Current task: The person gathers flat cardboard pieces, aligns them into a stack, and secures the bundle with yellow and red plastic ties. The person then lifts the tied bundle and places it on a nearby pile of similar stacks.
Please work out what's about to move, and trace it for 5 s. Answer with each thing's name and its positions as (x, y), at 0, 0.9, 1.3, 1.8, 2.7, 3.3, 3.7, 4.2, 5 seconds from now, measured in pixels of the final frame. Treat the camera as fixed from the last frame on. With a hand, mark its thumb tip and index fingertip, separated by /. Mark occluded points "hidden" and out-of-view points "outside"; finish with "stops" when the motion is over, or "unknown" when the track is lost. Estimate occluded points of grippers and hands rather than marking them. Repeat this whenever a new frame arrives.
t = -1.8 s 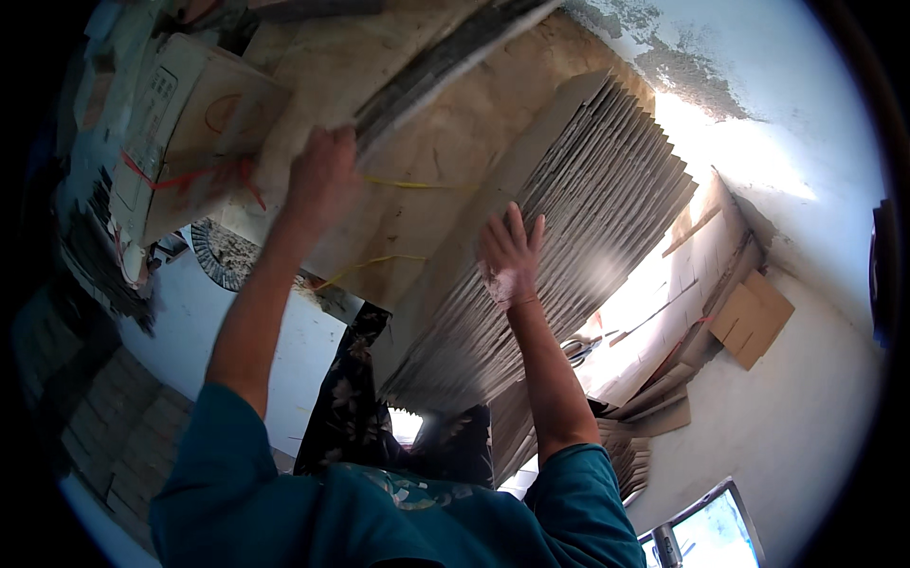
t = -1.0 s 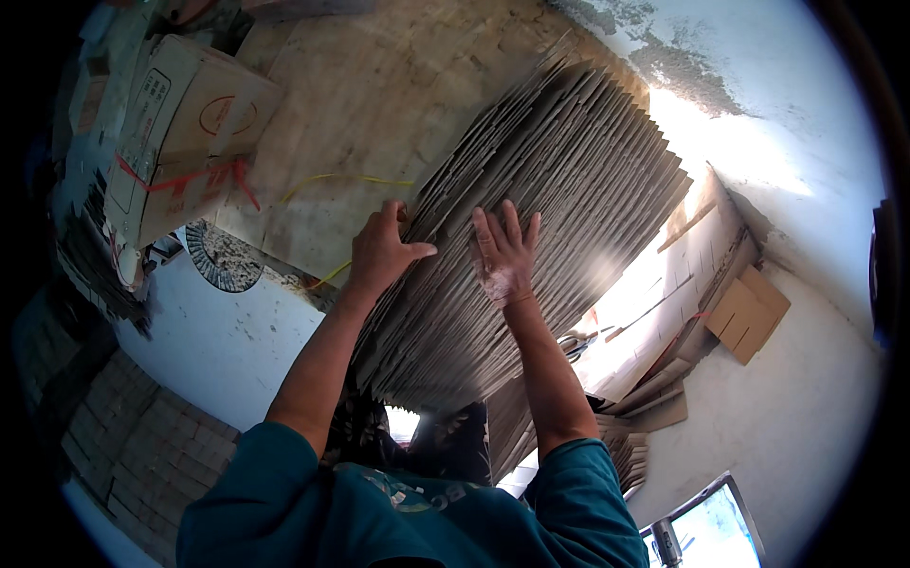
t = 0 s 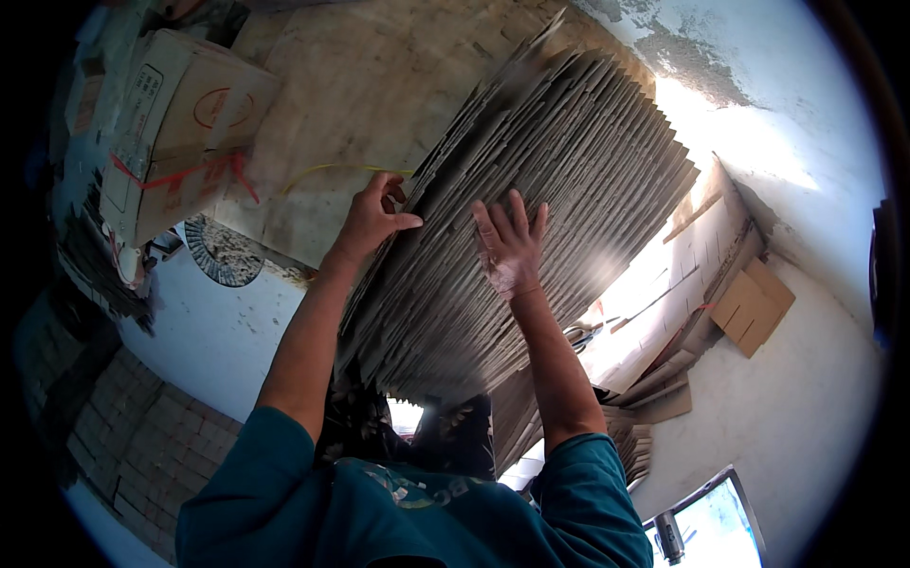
large stack of flat cardboard pieces: (547, 234) (540, 231) (547, 231) (549, 233) (544, 230) (554, 237) (541, 231) (539, 230) (531, 227)
thin bunch of cardboard sheets: (431, 185) (443, 194) (443, 194) (452, 200) (457, 200) (462, 193) (466, 209) hidden hidden
left hand: (412, 216)/(401, 182) (427, 245)/(426, 190) (422, 242)/(411, 186) (429, 232)/(435, 208) (444, 259)/(438, 200) (432, 240)/(430, 212) (451, 250)/(451, 213) (459, 252)/(452, 212) (459, 256)/(446, 217)
right hand: (484, 235)/(479, 201) (484, 236)/(481, 203) (485, 235)/(482, 204) (485, 234)/(483, 203) (482, 237)/(487, 196) (484, 239)/(488, 210) (486, 234)/(500, 200) (480, 232)/(501, 195) (553, 93)/(588, 66)

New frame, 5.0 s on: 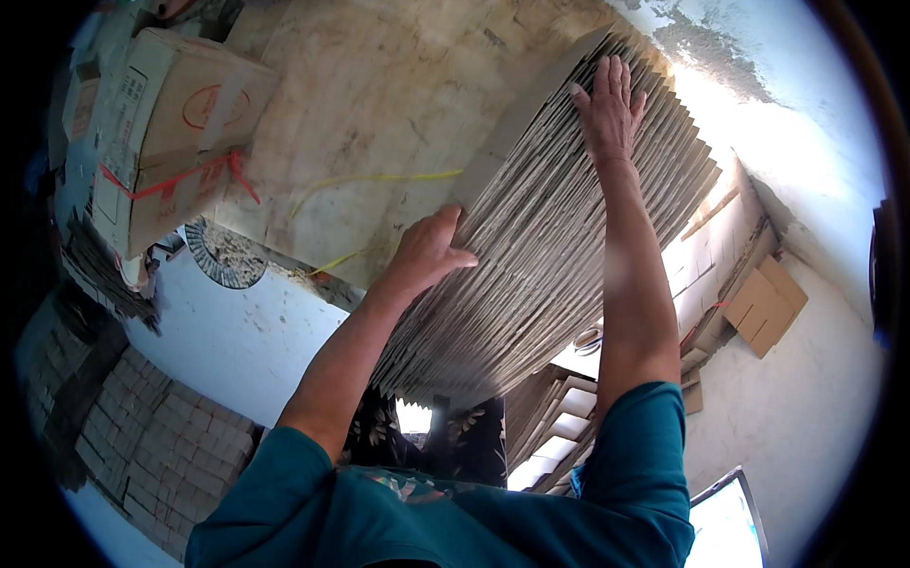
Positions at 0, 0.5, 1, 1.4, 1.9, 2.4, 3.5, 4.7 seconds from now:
large stack of flat cardboard pieces: (547, 227) (557, 224) (539, 227) (539, 220) (546, 226) (559, 229) (586, 218) (549, 245)
yellow plastic tie: (384, 177) (384, 177) (384, 177) (416, 169) (465, 118) (472, 151) (655, 235) (649, 253)
left hand: (471, 258)/(457, 216) (474, 259)/(460, 227) (429, 225)/(427, 196) (414, 173)/(422, 165) (449, 99)/(449, 95) (456, 130)/(471, 133) (649, 255)/(640, 252) (616, 254)/(612, 256)
right hand: (570, 83)/(607, 56) (470, 219)/(494, 161) (454, 218)/(478, 209) (455, 216)/(479, 216) (456, 215)/(477, 217) (455, 216)/(471, 208) (467, 220)/(482, 201) (578, 279)/(596, 262)

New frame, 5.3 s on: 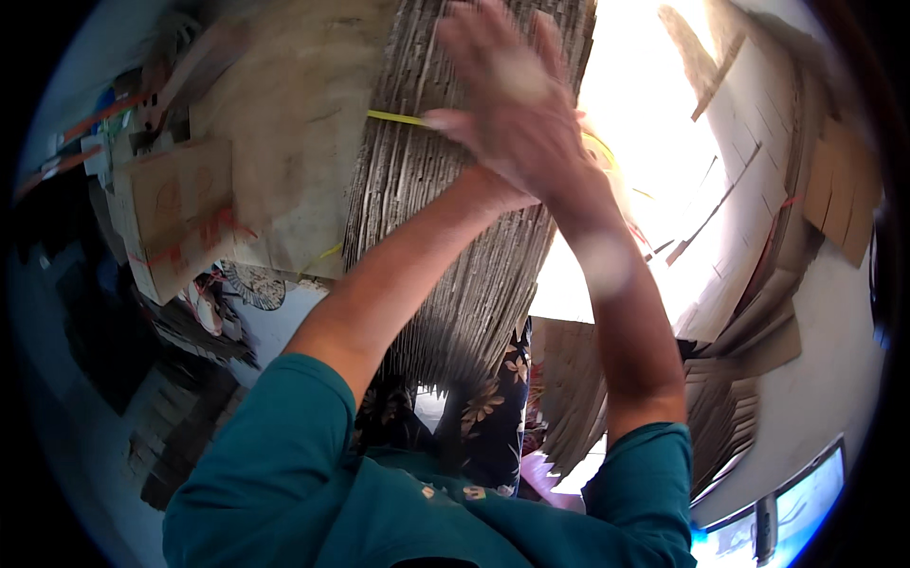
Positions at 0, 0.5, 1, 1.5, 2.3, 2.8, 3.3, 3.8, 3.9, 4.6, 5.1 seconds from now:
large stack of flat cardboard pieces: (455, 185) (449, 170) (458, 150) (463, 145) (473, 147) (475, 165) (484, 170) (473, 184) stops
yellow plastic tie: (402, 119) (420, 125) (438, 131) (456, 138) (465, 141) (470, 140) (491, 139) (479, 137) (477, 138) (460, 151) (478, 145)
left hand: (589, 163)/(590, 156) (601, 164)/(578, 170) (601, 169)/(583, 172) (587, 162)/(582, 167) (575, 154)/(573, 158) (572, 144)/(574, 150) (588, 168)/(584, 166) (589, 157)/(591, 158) (584, 155)/(588, 154) (560, 154)/(566, 144) (588, 177)/(600, 179)
right hand: (429, 110)/(441, 25) (328, 183)/(299, 127) (380, 151)/(363, 106) (682, 157)/(687, 142) (603, 196)/(601, 196) (606, 213)/(601, 217) (646, 133)/(635, 148) (649, 176)/(630, 170) (646, 196)/(635, 185) (569, 169)/(557, 144) (545, 171)/(540, 155)

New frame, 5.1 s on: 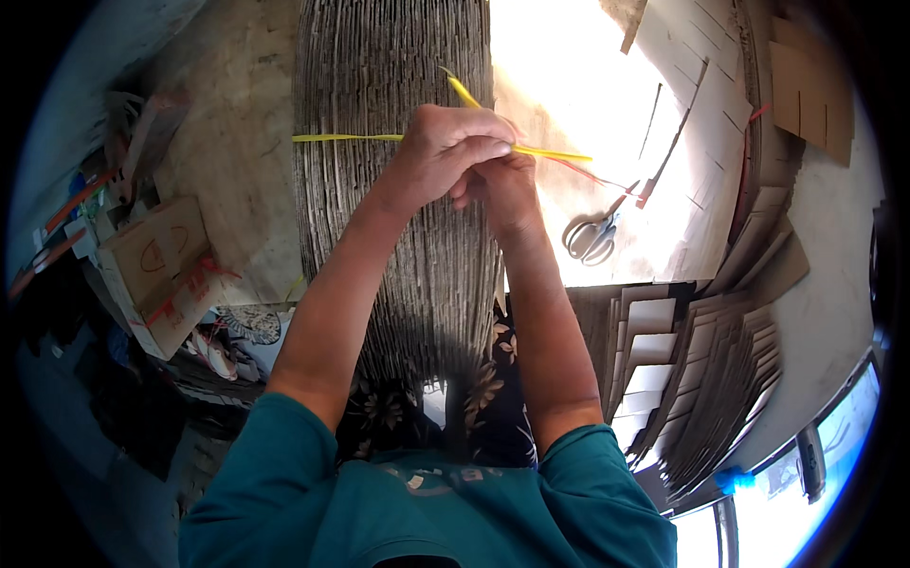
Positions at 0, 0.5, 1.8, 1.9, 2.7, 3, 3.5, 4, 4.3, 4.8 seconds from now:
yellow plastic tie: (391, 138) (359, 147) (446, 136) (442, 135) (438, 133) (436, 134) (433, 136) (404, 130) (408, 129) (424, 127)
left hand: (505, 138)/(519, 137) (476, 135)/(475, 145) (419, 110)/(403, 137) (421, 111)/(404, 137) (420, 106)/(401, 136) (413, 99)/(397, 133) (403, 93)/(387, 130) (510, 152)/(481, 166) (577, 143)/(556, 148) (522, 66)/(532, 43)
right hand: (469, 145)/(462, 131) (482, 149)/(477, 123) (554, 128)/(541, 126) (556, 138)/(541, 130) (498, 112)/(491, 140) (516, 91)/(508, 135) (494, 85)/(512, 127) (490, 83)/(507, 123) (505, 104)/(504, 110) (496, 115)/(481, 126)

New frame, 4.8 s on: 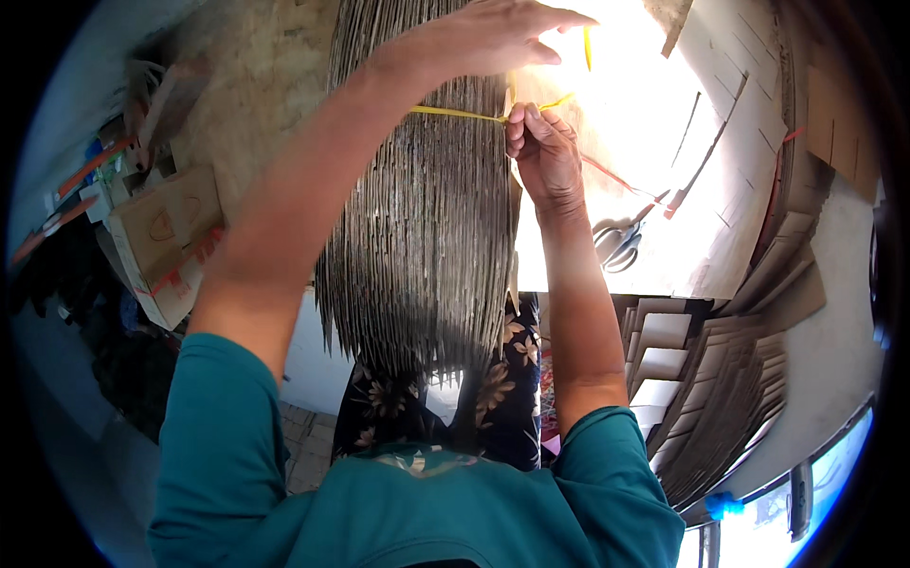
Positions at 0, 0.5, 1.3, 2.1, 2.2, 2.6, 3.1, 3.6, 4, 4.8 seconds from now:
large stack of flat cardboard pieces: (419, 170) (419, 170) (419, 170) (419, 170) (419, 170) (419, 170) (426, 182) (403, 190) (386, 207) (365, 218)
yellow plastic tie: (455, 112) (512, 117) (497, 123) (510, 122) (508, 118) (424, 87) stops
yellow and red plastic tie: (609, 172) (609, 172) (609, 172) (609, 172) (609, 172) (609, 172) (609, 172) (609, 172) (609, 172) (353, 182)
left hand: (564, 58)/(575, 36) (515, 100)/(510, 96) (496, 100)/(516, 91) (502, 95)/(496, 94) (494, 93)/(488, 91) (356, 145)/(321, 96) (377, 268)/(355, 209) (388, 263)/(358, 206) (377, 256)/(357, 210) (318, 192)/(317, 194)
right hand: (532, 107)/(515, 117) (538, 119)/(523, 119) (518, 116)/(526, 113) (585, 100)/(561, 137) (566, 102)/(554, 141) (576, 205)/(578, 166) (474, 232)/(511, 191) (448, 227)/(501, 171) (329, 199)/(319, 154) (354, 234)/(351, 231)

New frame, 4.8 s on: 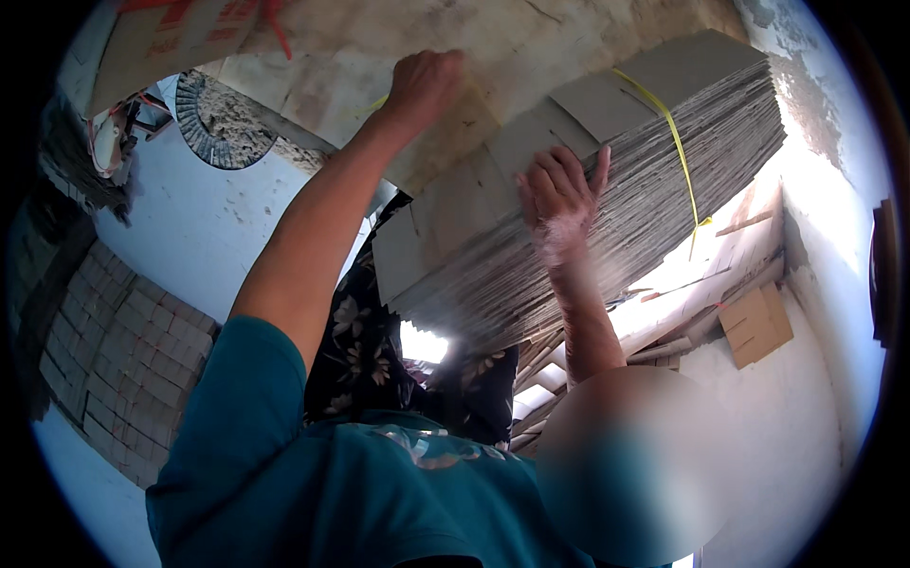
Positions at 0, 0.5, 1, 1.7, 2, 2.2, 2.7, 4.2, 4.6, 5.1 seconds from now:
large stack of flat cardboard pieces: (583, 199) (594, 195) (616, 211) (620, 229) stops
yellow and red plastic tie: (476, 92) (473, 178) (556, 205) (518, 185) (540, 193) (546, 192) (518, 183) (564, 195) (591, 228) (578, 227)
left hand: (455, 74)/(448, 73) (518, 147)/(515, 154) (629, 362)/(635, 351) (610, 306)/(608, 300) (608, 286)/(606, 291) (602, 286)/(604, 290) (592, 286)/(598, 290) (639, 278)/(634, 278) (623, 251)/(620, 247) (651, 259)/(626, 259)
right hand: (521, 179)/(536, 182) (500, 192)/(511, 191) (477, 195)/(489, 189) (603, 295)/(601, 283) (637, 239)/(650, 222) (646, 214)/(657, 199) (602, 245)/(602, 245) (625, 286)/(625, 274) (621, 265)/(613, 267) (645, 247)/(632, 259)

